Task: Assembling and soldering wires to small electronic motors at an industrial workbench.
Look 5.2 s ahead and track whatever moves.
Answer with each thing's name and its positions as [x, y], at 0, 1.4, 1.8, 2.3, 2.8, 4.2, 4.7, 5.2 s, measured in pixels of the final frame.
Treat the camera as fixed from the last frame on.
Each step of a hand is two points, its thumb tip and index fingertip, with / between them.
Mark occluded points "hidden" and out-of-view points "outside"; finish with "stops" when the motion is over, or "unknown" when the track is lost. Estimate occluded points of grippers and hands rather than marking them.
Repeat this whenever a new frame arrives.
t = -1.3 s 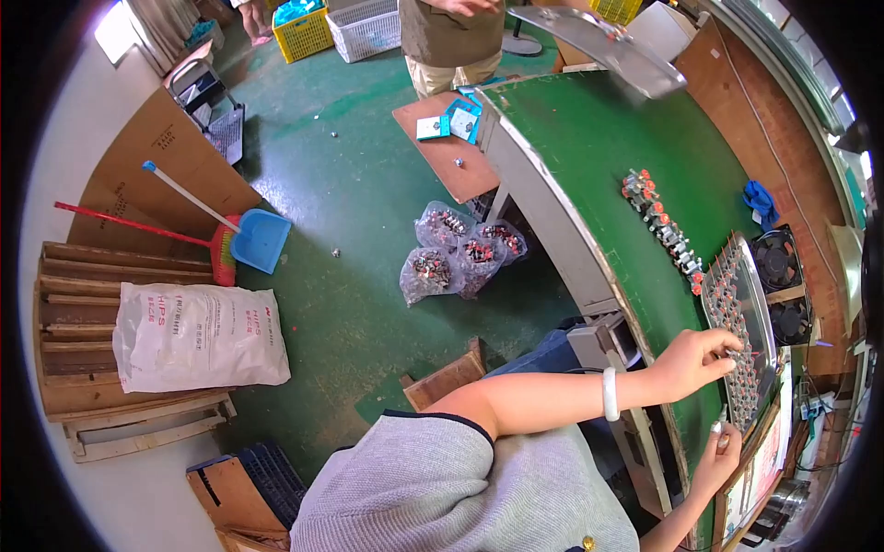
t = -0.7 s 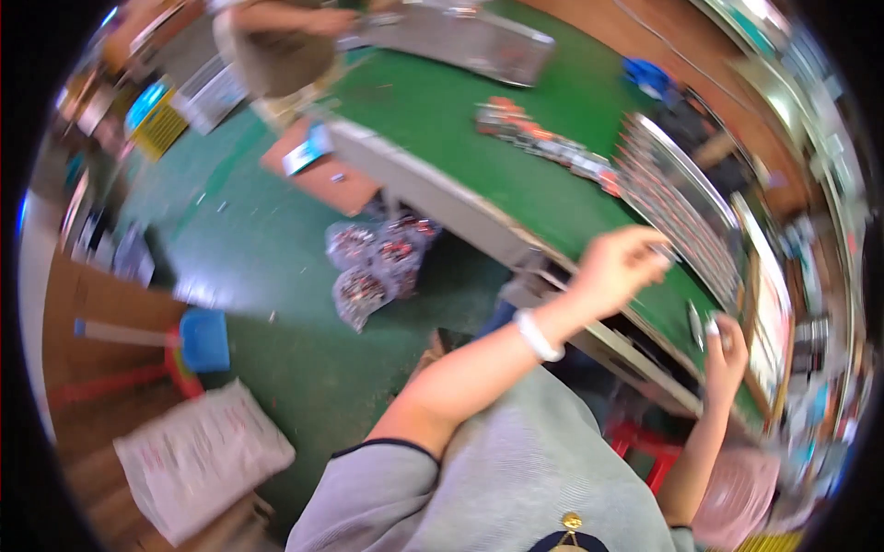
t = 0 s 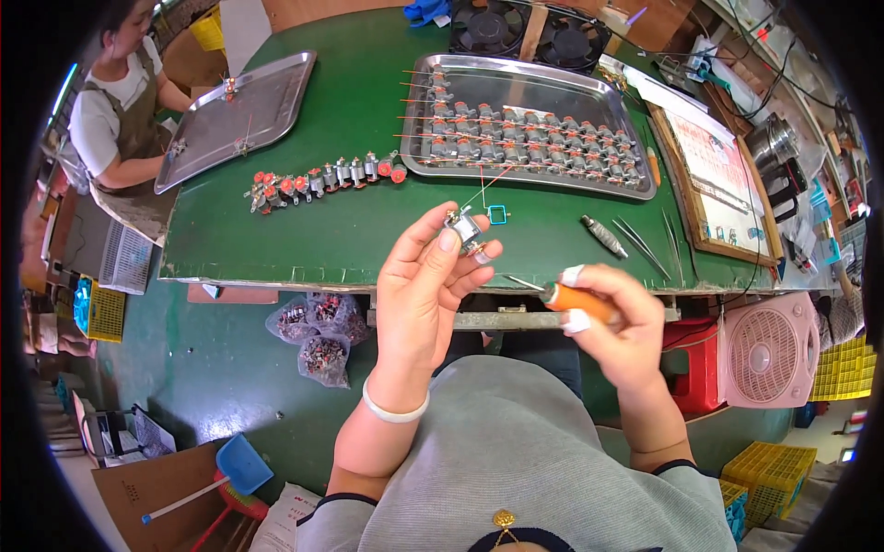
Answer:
orange-handled screwdriver: [575, 301] [519, 218] [527, 208] [560, 164] [472, 150] [473, 151] [529, 195] [517, 176]
small motor with red needle: [466, 230] [457, 163] [455, 165] [441, 217] [445, 230] [449, 229] [437, 203] [446, 208]
left hand: [444, 236]/[449, 204] [443, 172]/[429, 147] [439, 173]/[425, 148] [438, 234]/[428, 198] [442, 246]/[440, 216] [447, 241]/[444, 215] [414, 208]/[422, 182] [416, 202]/[440, 183]
right hand: [565, 316]/[568, 275] [523, 215]/[507, 222] [542, 188]/[518, 203] [545, 178]/[552, 139] [473, 168]/[465, 106] [471, 165]/[470, 129] [482, 211]/[484, 196] [473, 176]/[467, 176]

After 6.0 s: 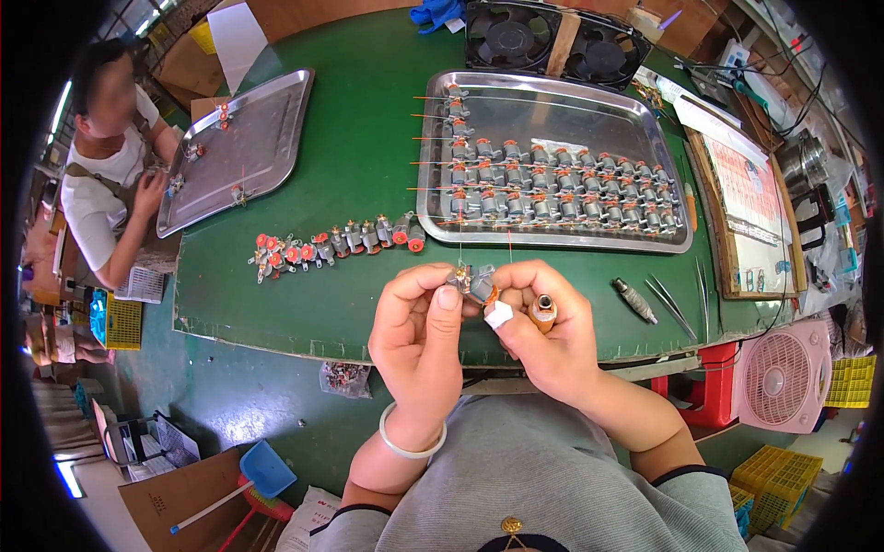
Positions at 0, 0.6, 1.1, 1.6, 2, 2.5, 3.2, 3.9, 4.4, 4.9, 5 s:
orange-handled screwdriver: [543, 313] [545, 296] [545, 327] [661, 297] [693, 308] [622, 300] [583, 356] [589, 321] [589, 354] [576, 341] [581, 341]
small motor with red needle: [477, 286] [475, 282] [488, 284] [495, 282] [513, 282] [534, 319] [494, 313] [495, 309] [474, 296] [470, 298] [477, 296]
metal tweezers: [670, 306] [670, 306] [670, 306] [665, 295] [660, 285] [550, 279] [530, 318] [521, 335] [525, 330] [510, 325] [516, 320]
left hand: [448, 292]/[445, 273] [448, 292]/[444, 269] [456, 292]/[455, 271] [471, 289]/[475, 274] [488, 286]/[496, 276] [506, 317]/[512, 303] [476, 321]/[477, 303] [496, 338]/[477, 312] [488, 317]/[464, 313] [483, 319]/[463, 317] [489, 316]/[473, 312]
right hand: [487, 316]/[488, 292] [497, 299]/[492, 291] [501, 314]/[517, 285] [647, 295]/[658, 263] [666, 306]/[670, 286] [570, 307]/[555, 276] [566, 357]/[553, 316] [553, 351]/[540, 350] [551, 364]/[549, 339] [533, 355]/[528, 340] [538, 349]/[532, 336]

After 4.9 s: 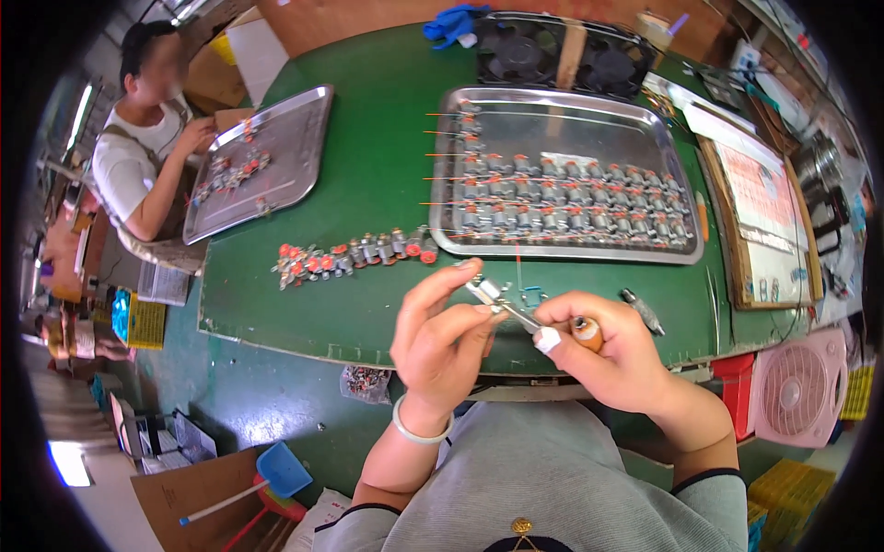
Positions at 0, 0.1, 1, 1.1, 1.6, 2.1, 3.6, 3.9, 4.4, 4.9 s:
orange-handled screwdriver: [586, 333] [591, 333] [638, 330] [632, 334] [621, 337] [665, 193] [512, 150] [509, 167] [429, 268] [432, 270]
small motor with red needle: [486, 291] [492, 289] [542, 320] [555, 327] [565, 319] [634, 170] [492, 146] [497, 144] [505, 141] [505, 141]
metal tweezers: [525, 319] [527, 315] [586, 336] [588, 338] [598, 344] [608, 351] stops
clinging chain of small motors: [343, 258] [343, 258] [343, 258] [343, 258] [343, 258] [343, 258] [343, 258] [343, 258] [332, 260] [325, 266]
left hand: [499, 312]/[480, 307] [505, 309]/[489, 303] [542, 346]/[523, 308] [552, 352]/[536, 313] [560, 350]/[544, 302] [426, 329]/[423, 311] [449, 328]/[454, 315] [463, 322]/[468, 307] [387, 278]/[376, 248] [398, 270]/[378, 252]
right hand: [545, 345]/[541, 331] [550, 340]/[544, 328] [607, 338]/[608, 311] [598, 344]/[597, 317] [597, 344]/[595, 322] [662, 198]/[656, 179] [518, 153]/[511, 148] [500, 179]/[486, 160] [431, 272]/[427, 232] [431, 276]/[441, 256]

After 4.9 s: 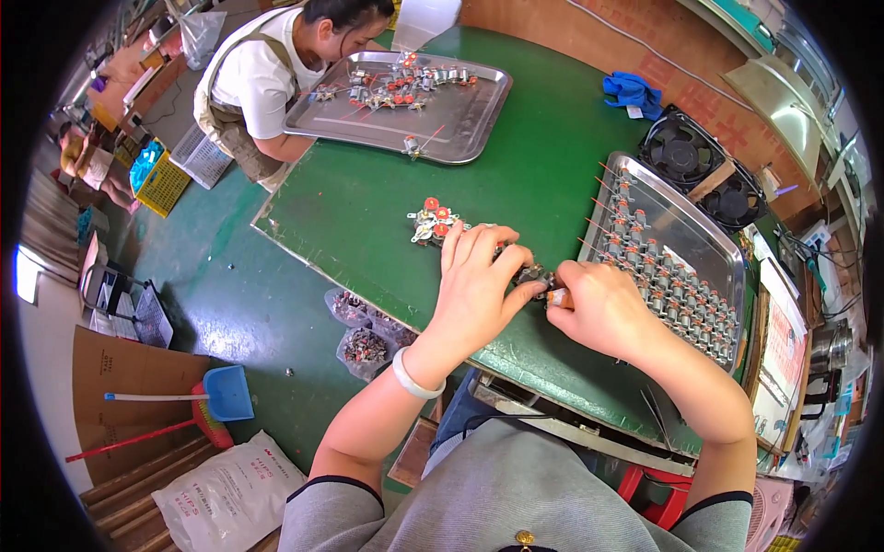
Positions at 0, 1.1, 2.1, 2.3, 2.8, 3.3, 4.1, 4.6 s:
orange-handled screwdriver: [559, 298] [632, 321] [653, 340] [690, 334] [682, 360] [678, 367] [694, 357] [668, 370]
small motor with orange cap: hidden [593, 320] [614, 345] [651, 325] [642, 348] [626, 354] [624, 345] [627, 345]
small motor with orange cap: hidden hidden [592, 347] [584, 344] [574, 320] [563, 296] stops
clinging chain of small motors: [466, 244] [469, 237] [484, 254] stops
left hand: [531, 284]/[525, 260] [553, 271]/[544, 240] [585, 363]/[599, 322] [578, 362]/[591, 322] [582, 349]/[598, 296] [617, 371]/[623, 337] [624, 359]/[623, 326] [610, 361]/[621, 325]
right hand: [557, 303]/[572, 290] [614, 327]/[615, 309] [619, 349]/[617, 331] [659, 333]/[659, 317] [656, 360]/[658, 343] [642, 366]/[651, 356] [651, 355]/[657, 335] [641, 356]/[650, 335]

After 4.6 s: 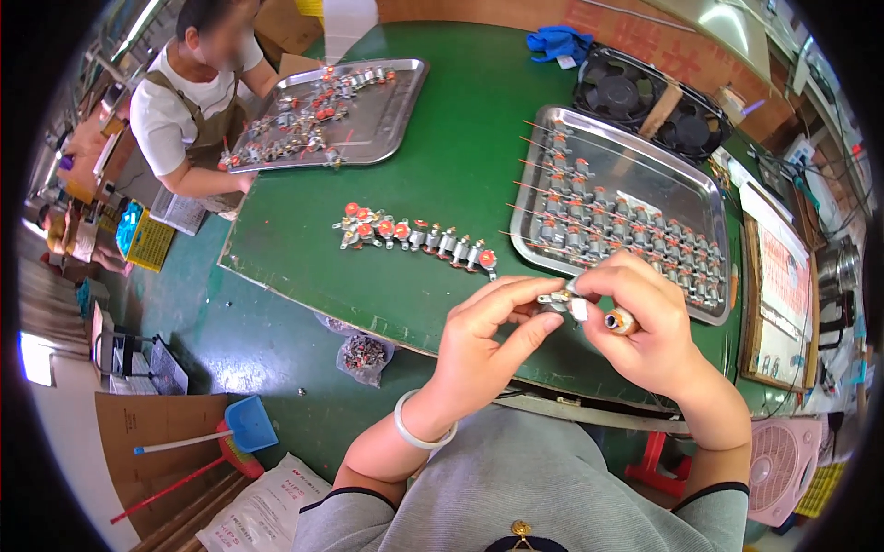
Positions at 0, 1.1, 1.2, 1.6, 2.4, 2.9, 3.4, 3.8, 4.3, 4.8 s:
orange-handled screwdriver: [620, 323] [596, 337] [580, 341] [644, 306] [631, 302] [671, 322] [606, 340] [587, 326] [585, 343] [622, 330]
small motor with orange cap: [559, 301] [504, 284] [507, 289] [544, 311] [568, 309] [543, 288] [534, 267] [534, 269] [537, 281] [536, 282]
blue coil frame with needle: [585, 317] [585, 317] [586, 315] [595, 303] [579, 310] [547, 283] [540, 265] [538, 266] [541, 278] [542, 279]
left hand: [551, 321]/[554, 280] [501, 296]/[493, 266] [496, 293]/[493, 270] [531, 311]/[529, 294] [556, 309]/[553, 291] [536, 296]/[527, 262] [518, 271]/[524, 243] [520, 277]/[522, 245] [522, 294]/[515, 250] [523, 293]/[517, 251]
right hand: [586, 311]/[586, 286] [589, 333]/[593, 301] [584, 341]/[581, 302] [604, 309]/[610, 265] [595, 308]/[591, 280] [670, 310]/[656, 313] [595, 358]/[612, 322] [611, 331]/[583, 324] [613, 330]/[580, 335] [649, 329]/[644, 317]

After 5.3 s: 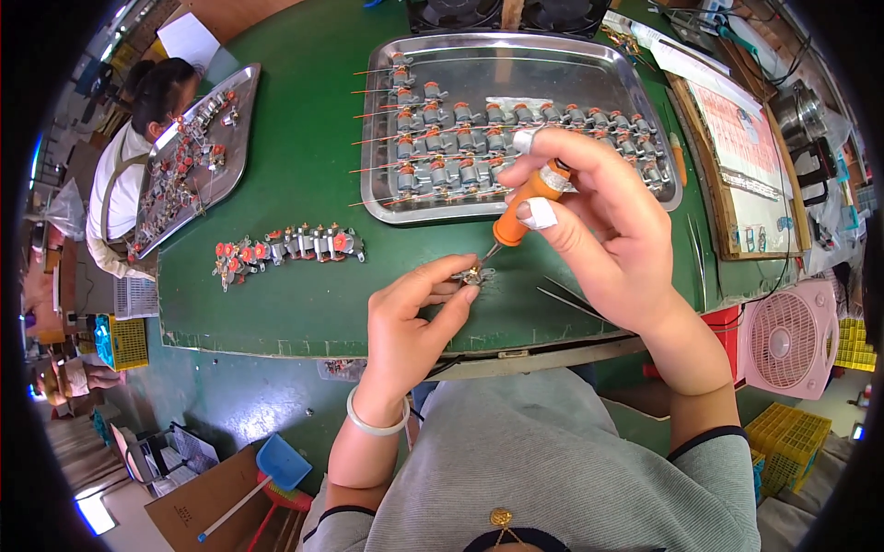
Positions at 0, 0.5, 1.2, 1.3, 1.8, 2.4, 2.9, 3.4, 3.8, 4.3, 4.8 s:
orange-handled screwdriver: [526, 208] [493, 214] [492, 214] [492, 216] [502, 214] [509, 216] [553, 272] [550, 251] [594, 245] [546, 230] [512, 233]
left hand: [468, 295]/[466, 259] [466, 296]/[467, 265] [470, 292]/[464, 260] [469, 293]/[465, 260] [470, 293]/[468, 261] [470, 291]/[465, 261] [429, 267]/[443, 233] [439, 273]/[462, 241] [430, 268]/[459, 236] [475, 301]/[476, 266] [473, 301]/[475, 266]
right hand: [533, 214]/[525, 146] [513, 210]/[475, 160] [499, 209]/[479, 150] [500, 208]/[481, 152] [507, 208]/[482, 160] [464, 210]/[520, 205] [508, 283]/[508, 262] [501, 254]/[492, 247] [591, 233]/[572, 217] [554, 248]/[558, 160] [536, 244]/[505, 179]

